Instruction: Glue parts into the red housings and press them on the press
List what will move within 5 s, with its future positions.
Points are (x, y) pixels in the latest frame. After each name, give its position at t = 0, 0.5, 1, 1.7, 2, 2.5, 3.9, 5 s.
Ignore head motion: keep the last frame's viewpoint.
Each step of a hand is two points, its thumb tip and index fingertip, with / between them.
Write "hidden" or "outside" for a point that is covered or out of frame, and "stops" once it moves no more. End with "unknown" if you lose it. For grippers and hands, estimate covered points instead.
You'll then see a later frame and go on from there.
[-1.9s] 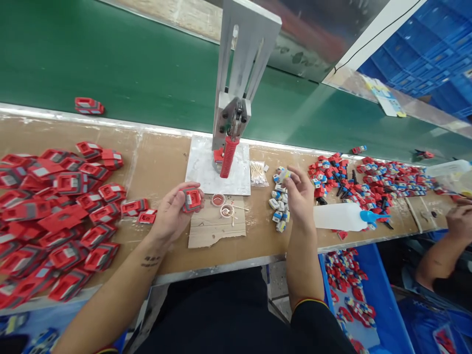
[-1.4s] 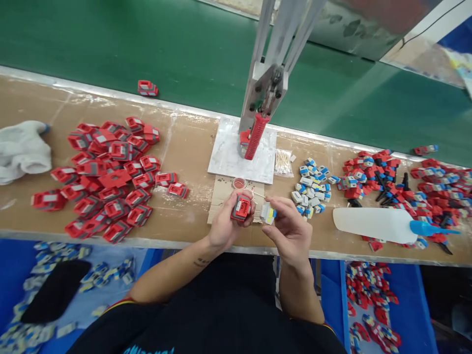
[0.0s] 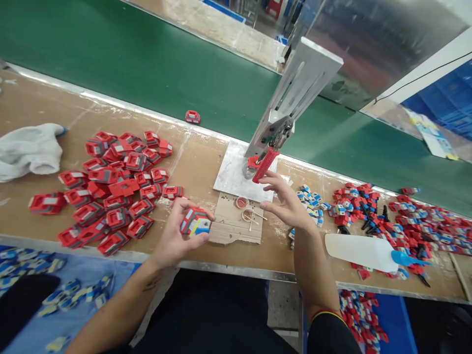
red housing with blue-white insert: (254, 162) (254, 162) (282, 166) (325, 167) stops
red plastic housing: (194, 220) (193, 209) (187, 193) (248, 158) (258, 163) stops
red plastic housing: (192, 117) (192, 117) (192, 117) (192, 117) (192, 117) (192, 117) hidden (201, 195)
small blue-white part: (201, 227) (193, 219) (196, 203) hidden hidden hidden hidden hidden
red press lever: (265, 165) (350, 46) (350, 46) (350, 46) (351, 106) (275, 175) (265, 165) (265, 165)
left hand: (211, 234)/(194, 214) (197, 230)/(193, 202) (192, 200)/(189, 182) (247, 166)/(250, 154) (254, 169)/(260, 158) (255, 169)/(261, 158) unknown
right hand: (260, 204)/(258, 186) (335, 146)/(349, 96) (270, 166)/(276, 160) (357, 87)/(362, 68) (306, 111)/(312, 66) (272, 188)/(276, 191) (300, 248)/(296, 254) (282, 201)/(282, 207)

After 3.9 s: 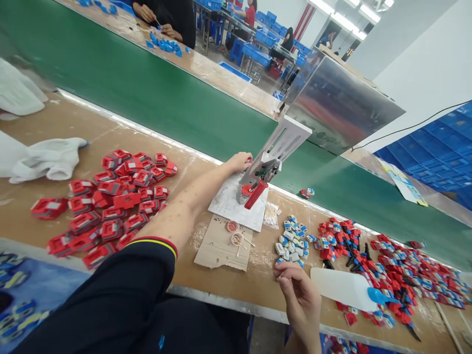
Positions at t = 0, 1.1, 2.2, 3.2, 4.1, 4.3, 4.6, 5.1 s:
red plastic housing: hidden (200, 212) (197, 198) (227, 211) (225, 210) (226, 210) stops
cotton swab: (246, 241) (246, 241) (239, 240) (241, 230) (239, 230) (241, 229) stops
right hand: (282, 272)/(278, 279) (269, 226)/(269, 232) (238, 240)/(234, 241) (249, 228)/(250, 227) (246, 231)/(244, 227) (247, 231)/(246, 226) (248, 230)/(246, 226) (254, 231)/(253, 227)

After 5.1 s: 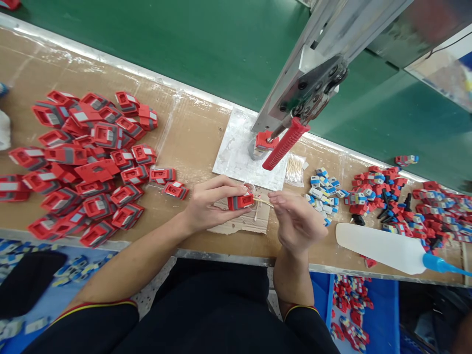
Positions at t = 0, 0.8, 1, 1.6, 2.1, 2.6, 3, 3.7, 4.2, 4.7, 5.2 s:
red plastic housing: (240, 201) (240, 196) (242, 199) (241, 200) (238, 195) (221, 177) (226, 179) (252, 218) (247, 218) (251, 220) (232, 213)
small blue-white part: hidden hidden hidden hidden hidden (322, 183) (326, 185) (290, 246) (285, 239) (263, 239) (243, 224)
left hand: (253, 210)/(249, 196) (250, 204)/(247, 192) (253, 209)/(250, 195) (252, 207)/(251, 196) (248, 205)/(247, 190) (224, 185)/(231, 157) (231, 185)/(237, 167) (259, 216)/(264, 219) (249, 220)/(258, 217) (257, 227)/(260, 218) (253, 233)/(240, 210)
right hand: (280, 204)/(279, 202) (281, 205)/(281, 206) (276, 207)/(279, 206) (269, 203)/(268, 205) (272, 209)/(266, 210) (316, 185)/(315, 177) (325, 189)/(323, 175) (277, 255)/(296, 234) (289, 242)/(275, 232) (273, 229)/(265, 231) (284, 214)/(267, 202)

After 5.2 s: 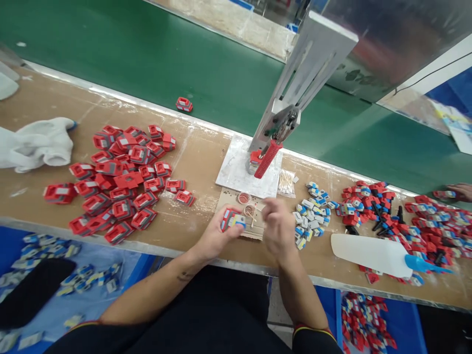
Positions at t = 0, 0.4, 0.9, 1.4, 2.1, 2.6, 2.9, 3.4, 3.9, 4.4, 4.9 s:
red plastic housing: (256, 157) (256, 157) (256, 157) (305, 144) (316, 149) (332, 157) stops
red plastic housing: (231, 219) (160, 202) (176, 184) (233, 152) (260, 154) (259, 155) stops
red plastic housing: (184, 104) (184, 104) (184, 104) (184, 104) (184, 104) (184, 104) (184, 104) (184, 104) (251, 120) (229, 179) (227, 191)
small blue-white part: (238, 222) (168, 208) (184, 193) hidden hidden hidden hidden hidden hidden hidden hidden
red press lever: (268, 159) (283, 170) (356, 22) (356, 22) (361, 20) (284, 152) (276, 154) (267, 158) stops
left hand: (245, 226)/(237, 213) (169, 207)/(172, 192) (188, 196)/(181, 175) (237, 166)/(232, 149) (258, 166)/(259, 154) (261, 164)/(264, 156) (260, 165)/(263, 157) (249, 172)/(258, 154) (252, 130)/(252, 126) (230, 184)/(225, 162) (236, 210)/(232, 192)
right hand: (269, 209)/(258, 204) (301, 209)/(269, 194) (260, 163)/(269, 155) (296, 150)/(300, 148) (412, 33)/outside (246, 216)/(242, 200) (248, 205)/(246, 202) (326, 149)/(305, 159) (327, 190)/(316, 197) (251, 224)/(247, 222) (254, 208)/(249, 209)

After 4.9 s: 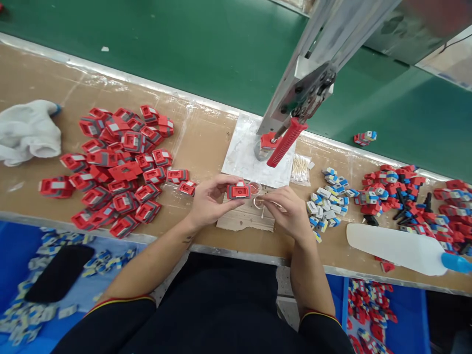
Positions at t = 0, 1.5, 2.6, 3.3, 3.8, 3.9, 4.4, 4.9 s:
red plastic housing: (237, 191) (203, 183) (216, 175) (217, 180) (217, 179) (218, 179) (224, 181) (226, 181)
cotton swab: (263, 200) (253, 197) (262, 201) (258, 203) (260, 201) (260, 202) (255, 201) (255, 199)
left hand: (246, 204)/(240, 183) (250, 209)/(246, 191) (247, 204)/(244, 189) (248, 206)/(245, 193) stops

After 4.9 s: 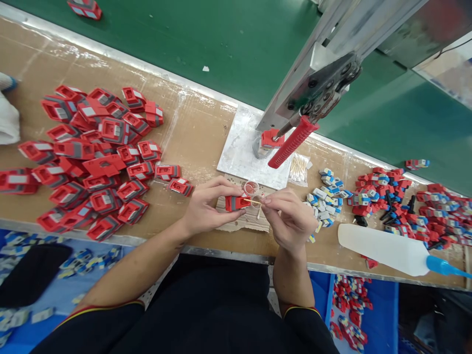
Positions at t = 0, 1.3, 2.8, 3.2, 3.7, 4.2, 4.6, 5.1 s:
red plastic housing: (271, 139) (271, 139) (271, 139) (271, 139) (271, 139) (322, 128) (305, 117) outside
red plastic housing: (238, 203) (235, 197) (245, 227) (183, 210) (165, 190) (208, 141) (257, 128) (272, 136)
small blue-white part: hidden (307, 204) (255, 238) (184, 221) (169, 203) (221, 153) hidden hidden
cotton swab: (254, 201) (268, 202) stops
left hand: (247, 210)/(246, 195) (235, 205)/(231, 173) (266, 264)/(254, 205) (182, 234)/(185, 197) (171, 208)/(170, 174) (222, 148)/(213, 128) (264, 141)/(260, 117) (269, 147)/(275, 133)
right hand: (264, 203)/(260, 205) (302, 210)/(300, 200) (254, 246)/(254, 229) (288, 196)/(275, 184) (353, 131)/(339, 125) (305, 127)/(311, 123) (296, 115)/(303, 110) unknown

